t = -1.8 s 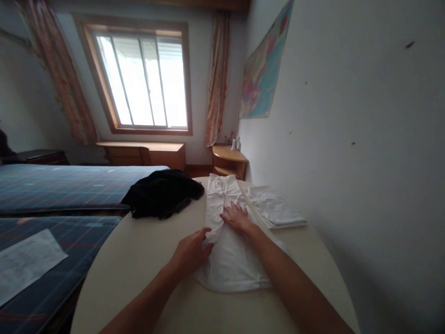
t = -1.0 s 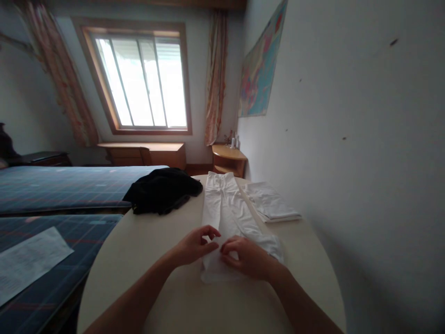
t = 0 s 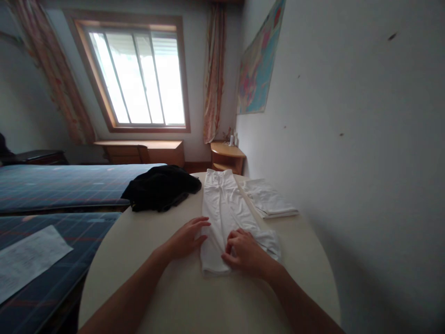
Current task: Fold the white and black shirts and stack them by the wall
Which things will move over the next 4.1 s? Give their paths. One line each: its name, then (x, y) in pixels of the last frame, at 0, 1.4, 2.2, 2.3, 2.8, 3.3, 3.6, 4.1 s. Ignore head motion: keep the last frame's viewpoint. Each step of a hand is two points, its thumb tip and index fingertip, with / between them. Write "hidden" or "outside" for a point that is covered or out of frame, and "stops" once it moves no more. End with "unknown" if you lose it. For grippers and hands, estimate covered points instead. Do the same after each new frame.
white shirt: (232, 223) (231, 232) (231, 233) (231, 233) (230, 232) (231, 231) (231, 232) (228, 234)
left hand: (204, 237)/(211, 226) (211, 249)/(215, 225) (212, 251)/(216, 228) (212, 255)/(218, 229) (201, 234)/(208, 224) (204, 233)/(209, 222) (208, 241)/(213, 223) (211, 247)/(216, 226)
right hand: (223, 256)/(227, 257) (224, 232)/(221, 224) (217, 230)/(216, 219) (215, 233)/(215, 222) (211, 299)/(207, 276) (209, 296)/(205, 295) (207, 290)/(205, 290) (220, 204)/(220, 203)

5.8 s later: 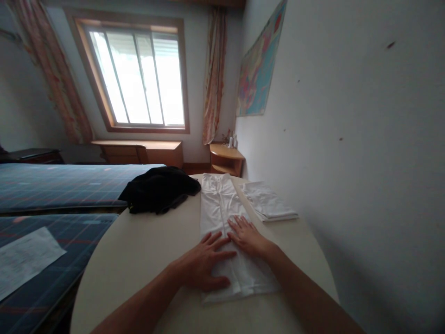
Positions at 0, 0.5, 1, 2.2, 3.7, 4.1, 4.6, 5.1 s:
white shirt: (228, 234) (229, 233) (229, 233) (230, 243) (230, 247) stops
left hand: (226, 287)/(238, 254) (224, 280)/(231, 260) (224, 255)/(232, 240) (233, 273)/(240, 276) (233, 285)/(247, 288) (236, 275)/(239, 279) (231, 281)/(236, 278) (234, 285)/(245, 265)
right hand: (229, 234)/(228, 221) (243, 247)/(246, 240) (243, 256)/(238, 241) (236, 237)/(228, 234) (232, 233)/(226, 229) (227, 224)/(230, 224) (224, 222)/(225, 217) (223, 227)/(224, 215)

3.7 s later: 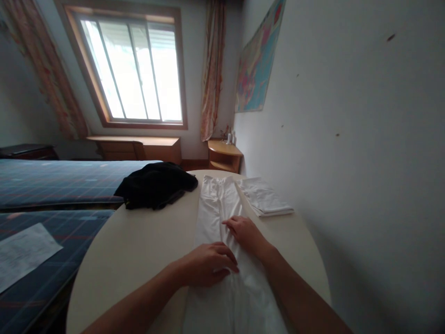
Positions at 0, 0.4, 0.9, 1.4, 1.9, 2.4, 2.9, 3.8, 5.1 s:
white shirt: (225, 241) (225, 241) (225, 241) (226, 244) (225, 243) (223, 236) (224, 237) (224, 233) (223, 230)
left hand: (227, 278)/(241, 280) (231, 268)/(234, 272) (226, 274)/(231, 271) (229, 278)/(240, 259) (218, 248)/(220, 230) (221, 254)/(222, 230) (222, 264)/(225, 232) (217, 253)/(220, 229) (222, 314)/(218, 288)
right hand: (228, 228)/(222, 224) (223, 219)/(227, 219) (221, 217)/(221, 212) (220, 222)/(221, 211) (214, 209)/(214, 200) (214, 200)/(214, 196) (212, 205)/(218, 197) (217, 205)/(219, 198) (231, 264)/(229, 259)

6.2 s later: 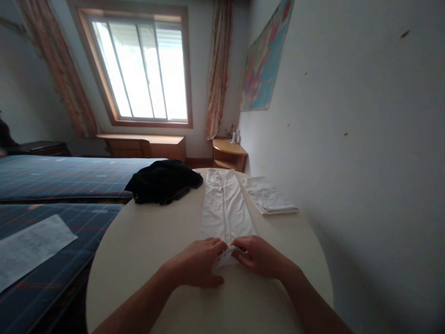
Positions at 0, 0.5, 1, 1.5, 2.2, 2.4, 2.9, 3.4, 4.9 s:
white shirt: (227, 221) (227, 214) (225, 208) (225, 209) (225, 216) (226, 227) (226, 228) (226, 228) (225, 237)
left hand: (219, 279)/(223, 259) (212, 234)/(220, 234) (210, 218)/(213, 210) (213, 246)/(223, 238) (209, 253)/(210, 252) (207, 256)/(208, 253) (208, 251)/(210, 244) (207, 245)/(207, 244) (206, 236)/(211, 226)
right hand: (235, 255)/(236, 258) (247, 250)/(244, 250) (239, 220)/(235, 210) (251, 223)/(247, 215) (236, 256)/(230, 254) (230, 265)/(229, 266) (229, 250)/(228, 246) (231, 242)/(232, 243) (236, 239)/(229, 232)

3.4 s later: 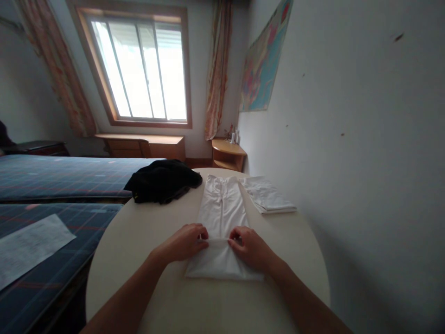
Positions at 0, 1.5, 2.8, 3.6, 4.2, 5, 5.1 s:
white shirt: (225, 226) (224, 235) (226, 265) (224, 274) (224, 277) (223, 271) (223, 270)
left hand: (206, 244)/(206, 242) (206, 235)/(210, 224) (207, 241)/(208, 238) (206, 232)/(206, 230) (203, 233)/(205, 232) (201, 218)/(202, 210) (200, 218)/(202, 210)
right hand: (230, 241)/(231, 242) (235, 238)/(228, 230) (243, 246)/(238, 241) (236, 235)/(234, 229) (234, 237)/(229, 231) (237, 220)/(234, 213) (237, 219)/(234, 212)

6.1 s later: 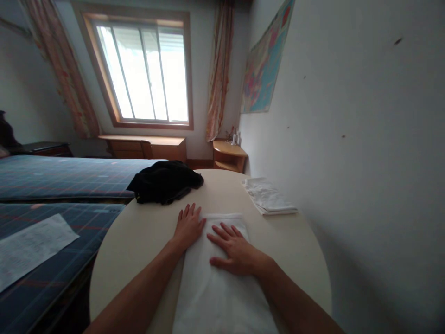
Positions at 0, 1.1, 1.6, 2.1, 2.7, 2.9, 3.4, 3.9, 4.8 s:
white shirt: (222, 273) (229, 250) (226, 269) (226, 270) (226, 269) (226, 268) (225, 266) (226, 266) (223, 234)
left hand: (203, 219)/(202, 208) outside/(283, 308) (214, 234)/(215, 220) (199, 221)/(198, 209) (199, 221)/(197, 212) (198, 221)/(198, 213) (201, 217)/(199, 216) (207, 220)/(202, 220) (204, 224)/(201, 221)
right hand: (212, 260)/(207, 233) (230, 226)/(224, 224) (228, 237)/(222, 230) (241, 218)/(239, 212) (240, 217)/(239, 208) (240, 216)/(240, 209) (240, 214)/(242, 211) (239, 213)/(242, 211) (252, 215)/(251, 213)

